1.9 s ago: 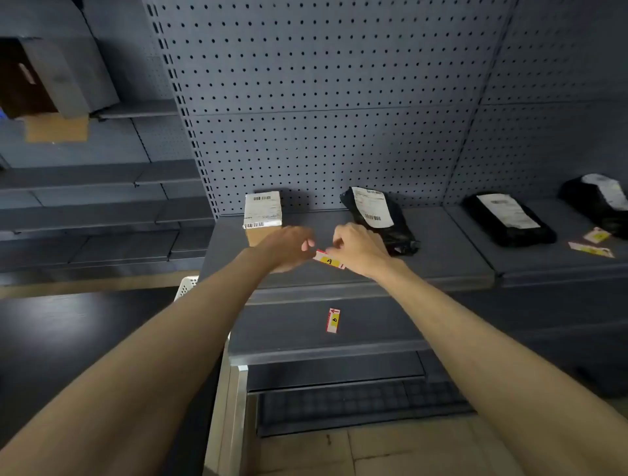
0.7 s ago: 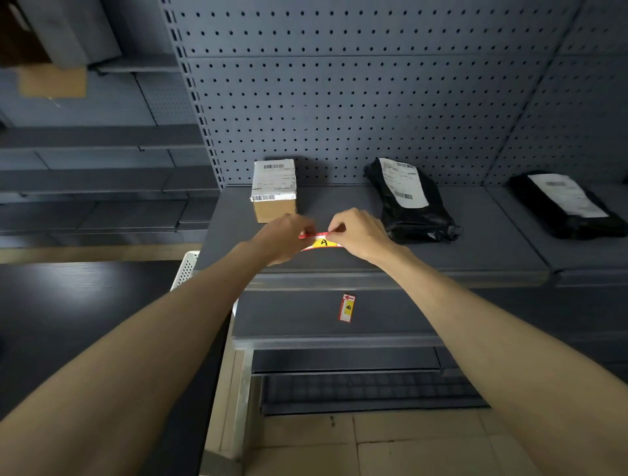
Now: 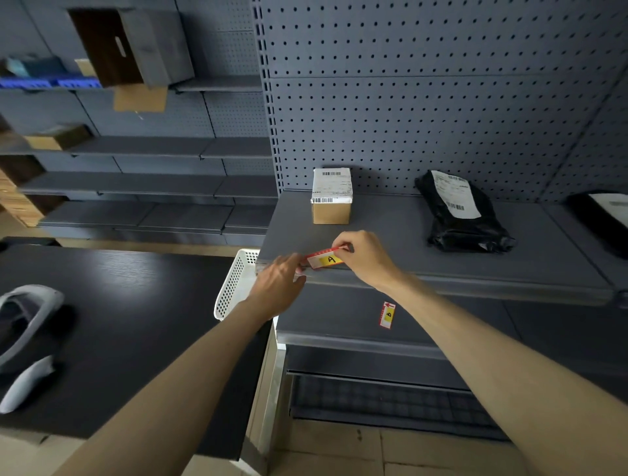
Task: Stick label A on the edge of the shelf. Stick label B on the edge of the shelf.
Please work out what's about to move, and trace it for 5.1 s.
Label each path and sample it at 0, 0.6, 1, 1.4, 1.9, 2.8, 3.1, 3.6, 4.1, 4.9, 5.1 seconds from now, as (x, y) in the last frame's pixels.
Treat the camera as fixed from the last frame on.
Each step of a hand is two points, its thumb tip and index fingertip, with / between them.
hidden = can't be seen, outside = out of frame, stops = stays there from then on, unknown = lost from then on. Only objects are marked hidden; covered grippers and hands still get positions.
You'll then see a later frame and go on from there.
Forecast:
red and yellow label A: (327, 258) (320, 271) stops
red and yellow label B: (388, 314) (388, 314) (388, 314) (388, 314) (388, 314) (414, 321) (453, 343) (509, 274) (483, 273) (485, 282) (484, 281)
left hand: (303, 276)/(305, 264) (302, 276)/(307, 271) (307, 273)/(308, 269) (373, 307)/(364, 310) (404, 329)/(388, 320) (403, 325)/(408, 322) (443, 346)/(449, 346) (472, 296)/(474, 281) (465, 291)/(464, 279) (491, 282)/(482, 276) (564, 265)/(551, 257)
right hand: (338, 249)/(332, 253) (332, 258)/(325, 265) (331, 259)/(334, 247) (391, 300)/(408, 311) (426, 328)/(432, 322) (429, 325)/(431, 315) (466, 345)/(474, 352) (537, 273)/(529, 274) (509, 269)/(501, 271) (530, 271)/(532, 266) (616, 269)/(614, 261)

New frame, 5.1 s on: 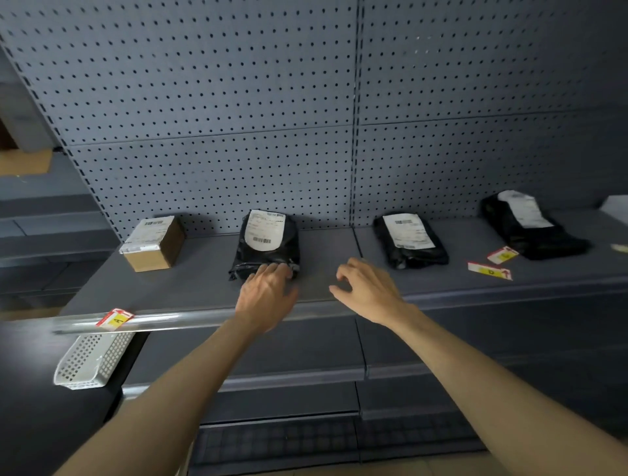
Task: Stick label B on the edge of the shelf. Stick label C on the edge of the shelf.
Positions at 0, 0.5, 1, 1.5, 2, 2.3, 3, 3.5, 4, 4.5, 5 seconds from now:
red and yellow label C: (502, 255) (502, 255) (500, 256) (492, 255) (450, 265) (436, 277) (433, 289) (431, 290) (427, 287) (431, 295) (429, 292)
left hand: (292, 285)/(288, 279) (459, 263)/(450, 254) (514, 254)/(492, 246) (502, 251)/(494, 243) (465, 264)/(466, 264) (431, 293)/(428, 292) (429, 309)/(427, 292) (429, 309)/(425, 298) (428, 312)/(425, 301) (432, 301)/(427, 293) (484, 267)/(484, 260)
right hand: (330, 283)/(339, 275) (496, 266)/(503, 264) (533, 246)/(531, 245) (524, 249)/(520, 238) (485, 258)/(482, 258) (472, 269)/(465, 270) (463, 281)/(458, 283) (456, 278)/(453, 286) (453, 274)/(449, 282) (452, 279)/(448, 266) (518, 270)/(522, 268)

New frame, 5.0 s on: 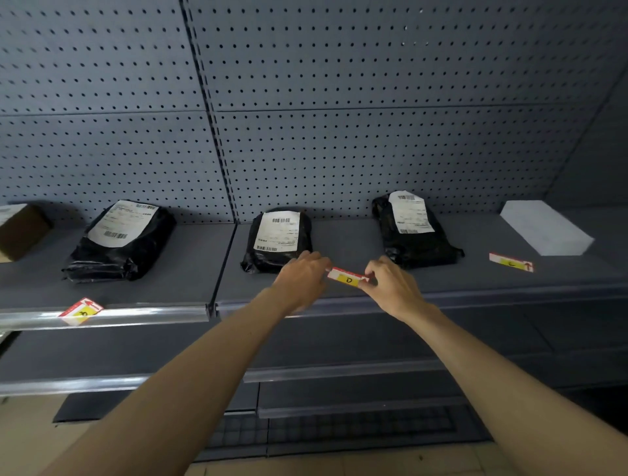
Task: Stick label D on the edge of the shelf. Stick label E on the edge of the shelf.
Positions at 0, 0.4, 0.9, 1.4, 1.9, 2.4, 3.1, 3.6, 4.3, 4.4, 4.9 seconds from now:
red and yellow label D: (348, 278) (355, 277) (358, 269) (434, 271) (458, 282) (452, 287) (446, 294) stops
red and yellow label E: (511, 262) (511, 262) (511, 262) (511, 262) (511, 262) (511, 262) (511, 262) (511, 262) (519, 263) (517, 265) (547, 259)
left hand: (321, 276)/(328, 268) (348, 279)/(350, 264) (351, 269)/(353, 265) (417, 274)/(417, 267) (434, 304)/(431, 299) (438, 303)/(433, 294) (437, 308)/(434, 299) (468, 280)/(459, 284) (526, 264)/(511, 253) (524, 264)/(508, 253) (547, 254)/(542, 256)
right hand: (362, 280)/(369, 278) (354, 284)/(366, 268) (366, 269)/(365, 264) (453, 268)/(445, 267) (479, 277)/(473, 277) (473, 281)/(467, 283) (467, 283)/(463, 288) (502, 275)/(503, 274) (524, 271)/(526, 258) (523, 270)/(527, 260) (563, 254)/(554, 254)

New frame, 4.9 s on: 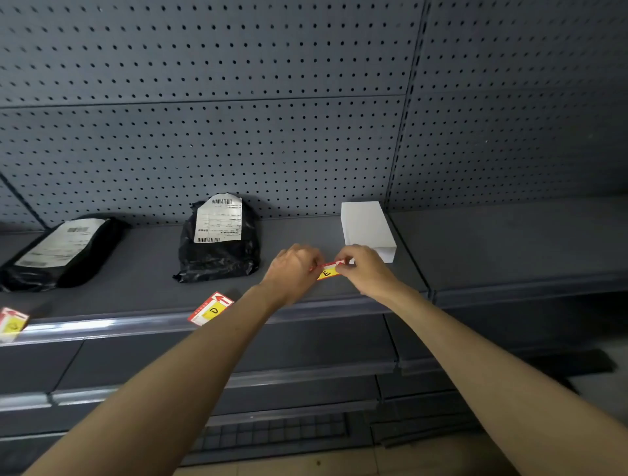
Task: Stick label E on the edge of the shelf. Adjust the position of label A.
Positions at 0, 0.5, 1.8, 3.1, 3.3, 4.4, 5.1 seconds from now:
red and yellow label E: (330, 270) (392, 289) (389, 297) hidden hidden hidden hidden
left hand: (320, 265)/(319, 268) (360, 301)/(358, 297) (362, 311)/(357, 294) outside outside outside outside
right hand: (340, 265)/(335, 264) (410, 285)/(406, 283) (398, 289)/(398, 269) outside outside outside outside

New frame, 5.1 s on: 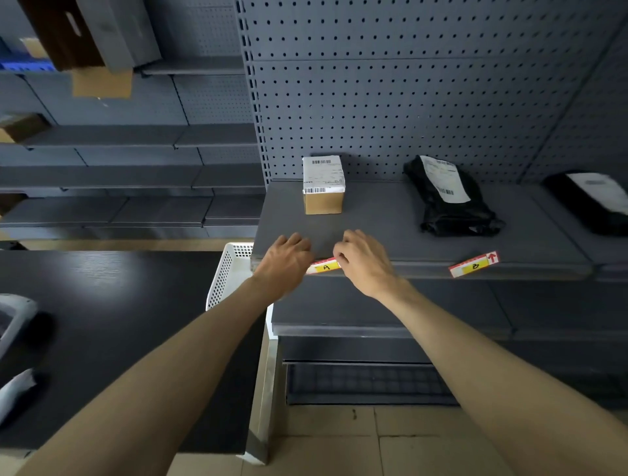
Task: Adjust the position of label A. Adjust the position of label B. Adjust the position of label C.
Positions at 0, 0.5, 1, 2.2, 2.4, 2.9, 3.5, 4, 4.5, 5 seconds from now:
red and yellow label A: (325, 265) (323, 271) (313, 270) (313, 270) (313, 270) (313, 270) (313, 270) (313, 270) hidden hidden
red and yellow label B: (474, 264) (474, 264) (474, 264) (460, 272) (464, 273) (438, 270) stops
left hand: (304, 258)/(308, 259) (312, 256)/(312, 256) (436, 254)/(427, 250) (444, 274)/(454, 270) (465, 266)/(461, 263) (596, 243)/(569, 241) outside outside outside outside
right hand: (341, 249)/(340, 257) (345, 260)/(345, 258) (478, 256)/(478, 250) (501, 262)/(497, 267) (499, 262)/(500, 261) outside outside outside outside outside

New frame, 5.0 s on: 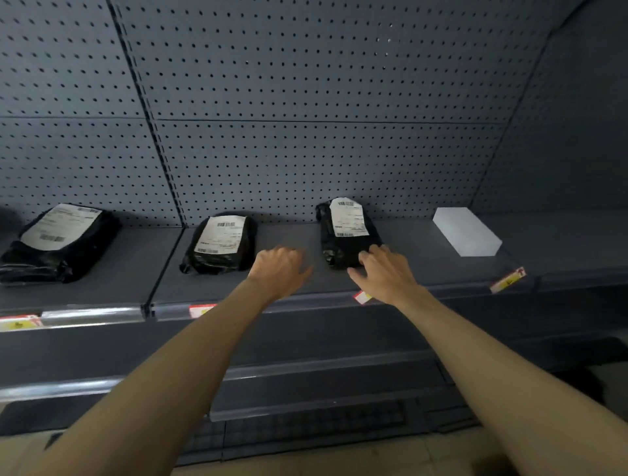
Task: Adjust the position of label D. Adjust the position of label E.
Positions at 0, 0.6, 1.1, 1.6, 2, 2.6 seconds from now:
red and yellow label D: (364, 296) (376, 293) (373, 299) (398, 297) stops
left hand: (312, 263)/(296, 262) (358, 291)/(354, 287) (352, 293)/(354, 290) (416, 267)/(404, 265) (490, 264)/(475, 262) (499, 279)/(491, 276)
right hand: (349, 265)/(364, 262) (382, 281)/(382, 281) (388, 289)/(384, 293) (453, 265)/(458, 261) (519, 264)/(517, 257) (526, 275)/(523, 272)

